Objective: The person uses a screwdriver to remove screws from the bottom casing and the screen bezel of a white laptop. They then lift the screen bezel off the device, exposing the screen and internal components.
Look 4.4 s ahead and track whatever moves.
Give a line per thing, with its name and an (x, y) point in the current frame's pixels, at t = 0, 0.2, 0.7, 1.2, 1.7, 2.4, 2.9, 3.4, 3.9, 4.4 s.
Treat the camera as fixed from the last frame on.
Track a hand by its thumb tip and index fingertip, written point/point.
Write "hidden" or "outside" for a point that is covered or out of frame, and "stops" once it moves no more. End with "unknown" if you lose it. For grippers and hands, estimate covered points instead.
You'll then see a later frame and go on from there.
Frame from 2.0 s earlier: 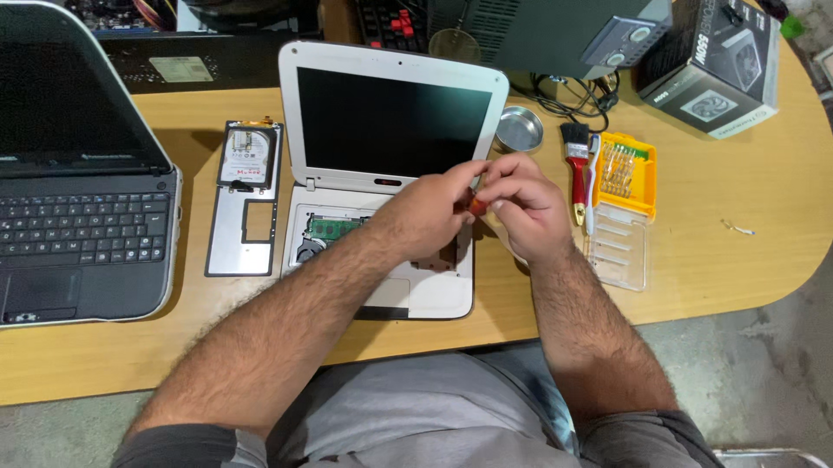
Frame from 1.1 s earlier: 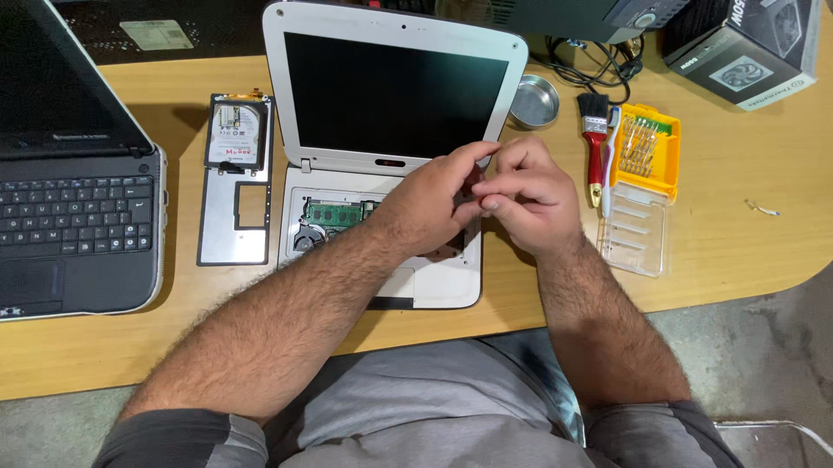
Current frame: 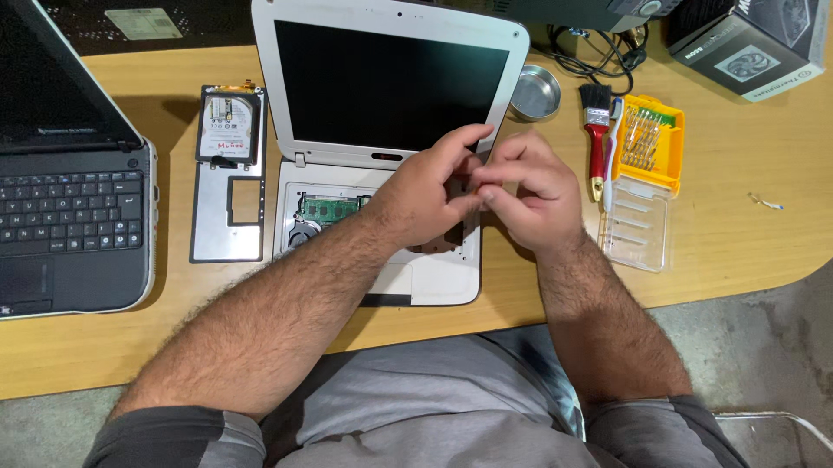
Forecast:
red and orange screwdriver: (479, 190) (490, 181) (489, 179) (505, 171) (492, 178) (490, 180) stops
left hand: (483, 201)/(491, 128) (478, 195)/(492, 130) (476, 196)/(494, 135) (448, 174)/(469, 146) (449, 176)/(471, 157) stops
right hand: (481, 187)/(478, 173) (501, 174)/(484, 162) (492, 175)/(482, 156) (497, 171)/(499, 139) (479, 177)/(473, 153) (481, 179)/(473, 155) (481, 181)/(472, 158) (485, 179)/(476, 159) (485, 179)/(474, 159) (482, 183)/(470, 161)

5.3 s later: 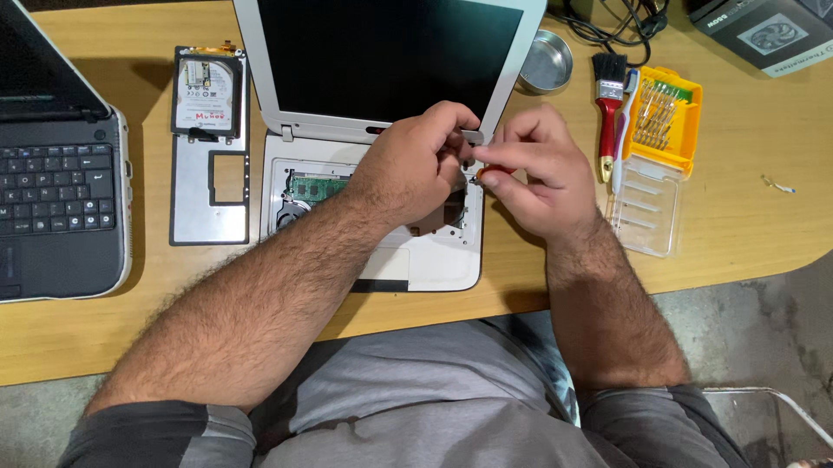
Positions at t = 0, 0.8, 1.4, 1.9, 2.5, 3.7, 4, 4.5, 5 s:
red and orange screwdriver: (492, 172) (489, 168) (492, 171) (498, 158) (493, 162) (503, 158) (514, 154) (589, 150) (630, 181)
left hand: (449, 156)/(475, 130) (469, 169)/(487, 143) (468, 164)/(486, 135) (467, 163)/(484, 131) (473, 172)/(495, 137) (458, 152)/(480, 116) (463, 178)/(490, 135) (472, 172)/(490, 141) (475, 179)/(484, 125)
right hand: (488, 167)/(480, 148) (479, 176)/(484, 147) (494, 162)/(506, 155) (502, 155)/(504, 133) (503, 155)/(492, 141) (494, 158)/(496, 134) (517, 155)/(523, 131) (574, 136)/(585, 137) (481, 171)/(479, 173)

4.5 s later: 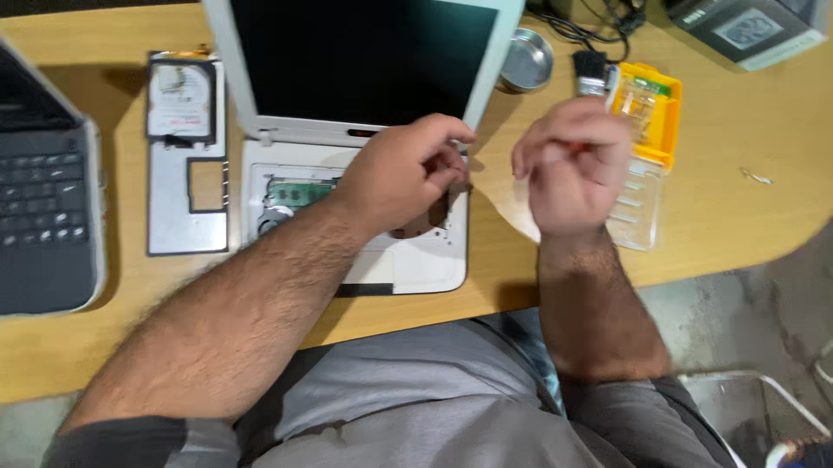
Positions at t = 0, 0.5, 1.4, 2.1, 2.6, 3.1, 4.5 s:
white laptop: (362, 131) (362, 131) (362, 131) (362, 131) (357, 134) (357, 149) (377, 185)
red and orange screwdriver: (568, 149) (613, 180) (663, 213) (541, 262) (518, 213) (516, 214) (521, 239)
left hand: (455, 173)/(471, 141) (457, 180)/(465, 125) (454, 180)/(468, 162) (166, 48)/outside (230, 60)/(246, 51) (171, 69)/(230, 71) (223, 71)/(267, 80)
right hand: (553, 136)/(564, 137) (462, 172)/(461, 174) (636, 204)/(635, 191) (536, 250)/(527, 266) (524, 245)/(516, 242) (475, 285)/(488, 234) (513, 260)/(552, 260)

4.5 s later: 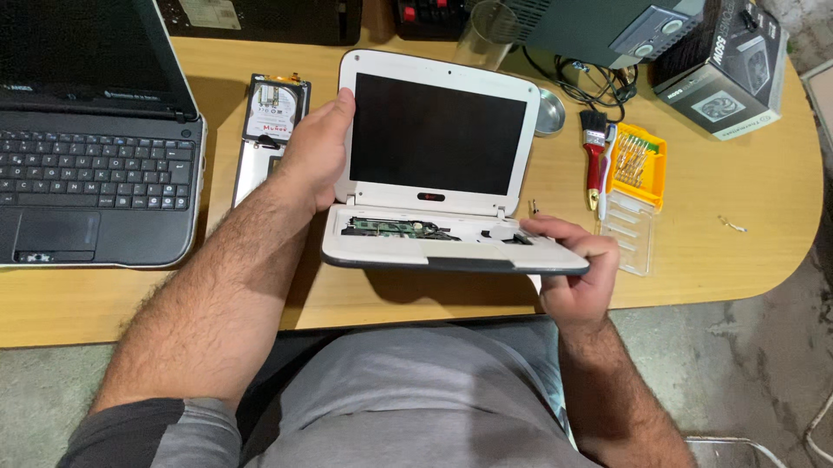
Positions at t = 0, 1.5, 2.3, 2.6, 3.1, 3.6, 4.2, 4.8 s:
white laptop: (431, 187) (468, 163) (434, 145) stops
red and orange screwdriver: (535, 217) (535, 217) (535, 217) (535, 217) (535, 217) (535, 217) (573, 214) (533, 128)
left hand: (352, 84)/(361, 99) (270, 58)/(373, 72) (365, 104)/(361, 114) (386, 119)/(353, 108) (368, 109)/(349, 120) (356, 96)/(351, 120) (365, 107)/(346, 93) (382, 124)/(371, 79)
right hand: (539, 254)/(569, 257) (614, 181)/(629, 133) (531, 70)/(552, 46) (529, 46)/(550, 24) (452, 224)/(502, 152) (433, 252)/(459, 189) (569, 224)/(576, 211) (524, 138)/(538, 114)

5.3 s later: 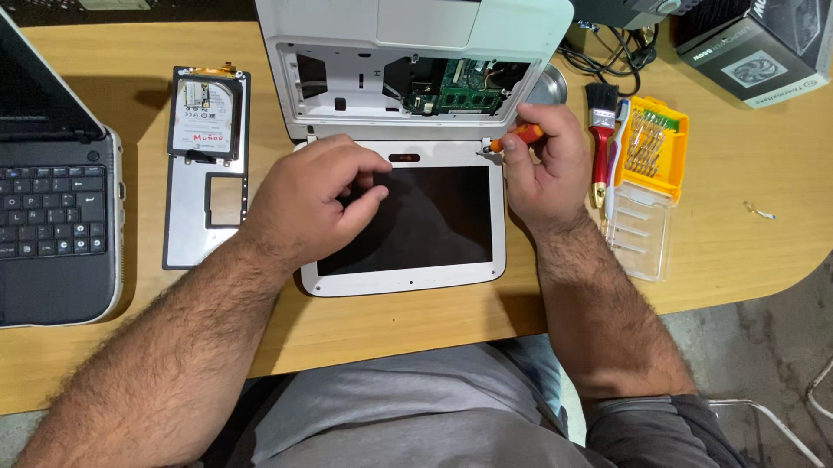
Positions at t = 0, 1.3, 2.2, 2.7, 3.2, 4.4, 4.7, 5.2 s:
left hand: (382, 186)/(388, 169) (454, 284)/(442, 273) (511, 156)/(510, 117) (488, 143)/(522, 93) (501, 161)/(512, 103) (503, 158)/(531, 91) (503, 157)/(513, 93) (446, 188)/(443, 167)
right hand: (514, 133)/(525, 105) (536, 134)/(522, 130) (512, 153)/(513, 122) (531, 141)/(511, 130) (507, 148)/(507, 123) (518, 137)/(527, 111) (500, 143)/(518, 124) (535, 131)/(537, 110)

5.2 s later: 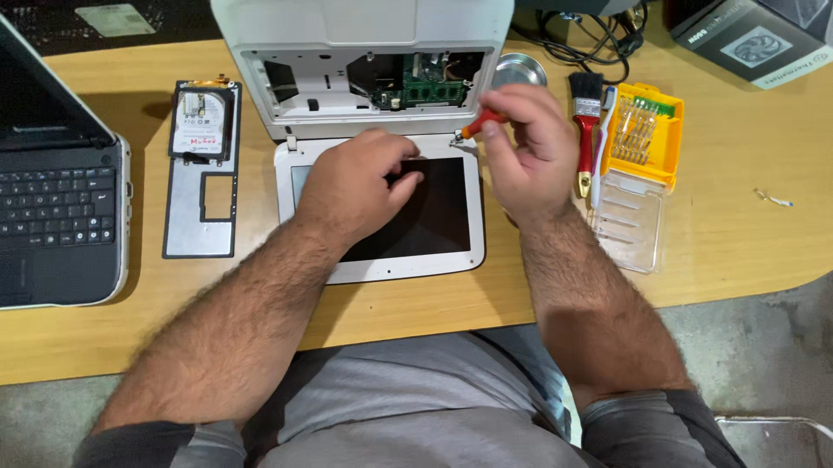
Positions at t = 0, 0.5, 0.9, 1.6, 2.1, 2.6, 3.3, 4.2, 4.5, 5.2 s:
red and orange screwdriver: (482, 124) (467, 141) (484, 163) (562, 172) (608, 178) (678, 191) (498, 258) (487, 267) (487, 268) (486, 260)
left hand: (416, 180)/(413, 160) (423, 165)/(422, 159) (431, 167)/(438, 170) (425, 173)/(431, 188) (411, 185)/(414, 179) (356, 176)/(357, 170) (391, 232)/(395, 216) (395, 234)/(390, 219) (393, 239)/(388, 222) (395, 249)/(386, 227)
right hand: (488, 118)/(485, 97) (489, 137)/(495, 118) (463, 165)/(465, 151) (433, 173)/(437, 176) (583, 174)/(585, 163) (648, 182)/(649, 174) (523, 245)/(518, 243) (516, 265)/(512, 267) (518, 271)/(511, 271) (499, 265)/(513, 259)

